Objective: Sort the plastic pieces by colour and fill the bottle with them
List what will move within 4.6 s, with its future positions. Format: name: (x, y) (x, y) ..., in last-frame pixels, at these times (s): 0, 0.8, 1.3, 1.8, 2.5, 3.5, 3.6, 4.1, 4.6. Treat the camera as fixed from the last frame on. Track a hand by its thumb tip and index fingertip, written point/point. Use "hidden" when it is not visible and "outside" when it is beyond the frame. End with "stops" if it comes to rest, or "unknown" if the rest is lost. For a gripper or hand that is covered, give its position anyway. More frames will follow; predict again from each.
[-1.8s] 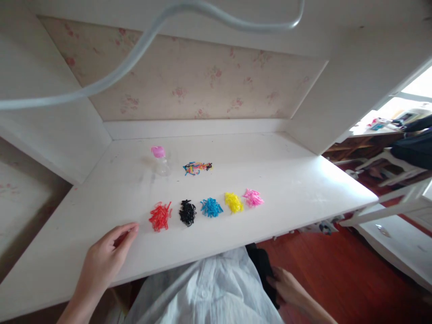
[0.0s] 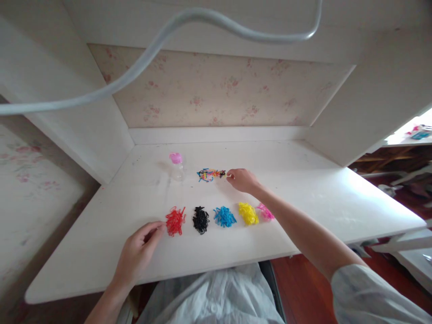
black plastic piece: (223, 172) (224, 172) (223, 182) hidden hidden hidden hidden hidden hidden
black plastic piece: hidden hidden hidden hidden hidden (198, 175) (194, 176) (197, 202) hidden
left hand: (162, 228)/(163, 225) (162, 229)/(165, 226) (164, 227)/(168, 223) (166, 225)/(169, 221) (220, 178)/(220, 179) (198, 178)/(199, 181) (194, 178)/(195, 180) (194, 206)/(194, 211) (176, 222)/(179, 221)
right hand: (229, 178)/(228, 177) (227, 172)/(226, 174) (226, 180)/(224, 183) (205, 214)/(205, 222) (260, 227)/(253, 224) (251, 229)/(247, 226) (251, 229)/(247, 226) (246, 227)/(244, 226) (238, 214)/(236, 216)

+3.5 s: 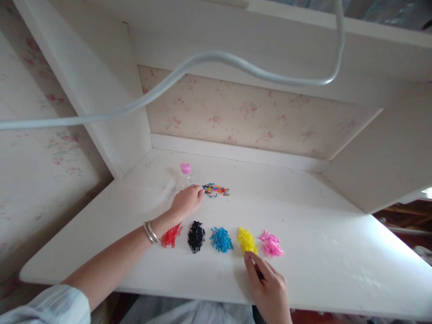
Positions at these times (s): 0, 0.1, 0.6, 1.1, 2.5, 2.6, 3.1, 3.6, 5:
black plastic piece: (203, 188) (199, 189) (197, 216) hidden hidden hidden hidden hidden hidden
black plastic piece: hidden hidden (222, 191) (222, 191) (223, 193) (216, 197) (192, 224) hidden hidden
left hand: (203, 191)/(203, 194) (199, 190)/(200, 193) (193, 219)/(192, 225) (172, 232)/(175, 232) (142, 240)/(144, 239) (142, 240)/(144, 239) (141, 239)/(144, 239) (146, 234)/(147, 239) (212, 187)/(212, 188)
right hand: (248, 261)/(244, 256) (247, 261)/(244, 257) (242, 257)/(240, 256) (236, 240)/(234, 241) (227, 195)/(226, 194) (220, 199)/(218, 200) (201, 223)/(197, 227) (239, 246)/(236, 245) (262, 261)/(257, 258)

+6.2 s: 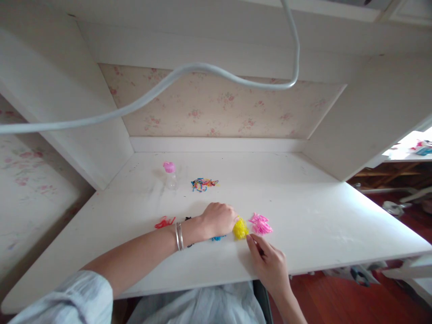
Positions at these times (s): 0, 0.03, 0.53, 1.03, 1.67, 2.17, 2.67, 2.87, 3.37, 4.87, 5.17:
blue plastic piece: hidden hidden hidden hidden (206, 186) (211, 218) hidden hidden hidden hidden hidden
left hand: (238, 218)/(233, 221) (236, 217)/(232, 221) (157, 220)/(161, 220) (103, 235)/(111, 234) (104, 235)/(112, 235) unknown
right hand: (249, 241)/(247, 239) (249, 241)/(247, 239) (249, 235)/(247, 236) (209, 197)/(208, 199) (208, 187)/(208, 189) (215, 223)/(212, 219) (229, 220)/(228, 218) (246, 232)/(246, 229) (249, 239)/(247, 235) stops

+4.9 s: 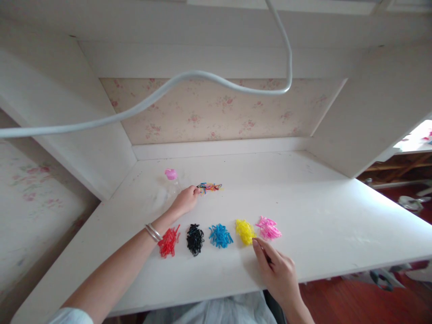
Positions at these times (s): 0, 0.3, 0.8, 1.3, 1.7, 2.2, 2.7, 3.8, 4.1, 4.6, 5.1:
blue plastic piece: hidden hidden hidden hidden (201, 189) (202, 190) (201, 190) (208, 197) (207, 205) (208, 212) (221, 227)
left hand: (199, 190)/(199, 193) (199, 191)/(200, 194) (199, 190)/(200, 194) (198, 189)/(200, 191) (198, 192)/(201, 191) (200, 193)/(202, 191) (199, 194)/(202, 192) (206, 195)/(208, 195) (206, 203)/(208, 204) (206, 210)/(208, 209) (218, 228)/(224, 227)
right hand: (257, 248)/(252, 242) (255, 248)/(251, 242) (256, 248)/(252, 242) (255, 248)/(251, 242) (255, 248)/(251, 242) (255, 249)/(251, 244) (254, 249)/(251, 244) (224, 216)/(222, 211) (211, 210)/(207, 207) (235, 223)/(231, 218) (255, 240)/(253, 233)

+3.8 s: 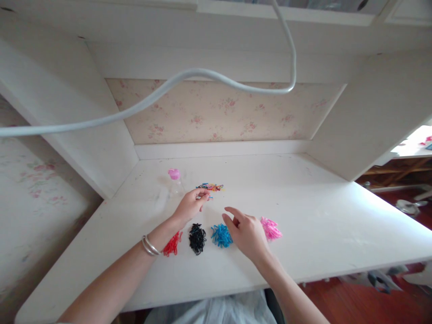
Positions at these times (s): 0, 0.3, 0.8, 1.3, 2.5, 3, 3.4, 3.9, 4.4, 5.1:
blue plastic piece: (211, 197) (210, 205) (211, 211) (224, 226) hidden hidden hidden hidden hidden hidden
red plastic piece: (201, 209) hidden hidden hidden (172, 227) hidden hidden hidden hidden hidden
blue plastic piece: hidden hidden hidden hidden hidden hidden (200, 194) (198, 193) (191, 189) (219, 224)
left hand: (210, 195)/(211, 194) (210, 203)/(211, 203) (209, 210)/(211, 208) (221, 227)/(227, 226) (142, 246)/(147, 241) (176, 229)/(179, 229) (201, 200)/(199, 200) (196, 195)/(194, 197) (187, 192)/(189, 193) (217, 220)/(218, 224)
right hand: (227, 215)/(224, 211) (214, 209)/(211, 207) (238, 223)/(234, 218) (257, 239)/(254, 233) (177, 231)/(179, 236) (284, 242)/(288, 261) (280, 247)/(278, 259) (279, 248)/(279, 263) (274, 248)/(276, 262) (272, 245)/(273, 259)

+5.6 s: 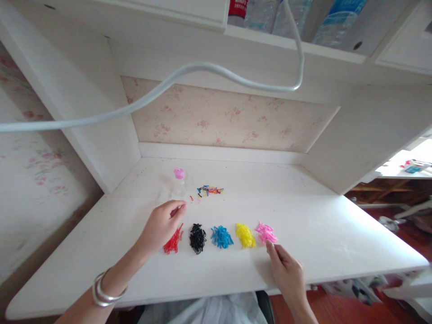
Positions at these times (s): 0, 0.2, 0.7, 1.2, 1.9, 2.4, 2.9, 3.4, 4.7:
pink plastic piece: (199, 201) (199, 201) (200, 204) (208, 198) (272, 230) hidden hidden hidden hidden
left hand: (186, 207)/(189, 209) (150, 227)/(150, 228) (137, 234)/(138, 233) (141, 236)/(142, 234) (149, 236)/(147, 236) (147, 234)/(146, 234) (175, 225)/(176, 228) (194, 200)/(192, 201) (167, 237)/(168, 235)
right hand: (269, 245)/(269, 259) (261, 235)/(262, 249) (200, 204)/(201, 204) (210, 199)/(210, 202) (275, 233)/(272, 236) (279, 232)/(275, 234) (287, 233)/(285, 233) stops

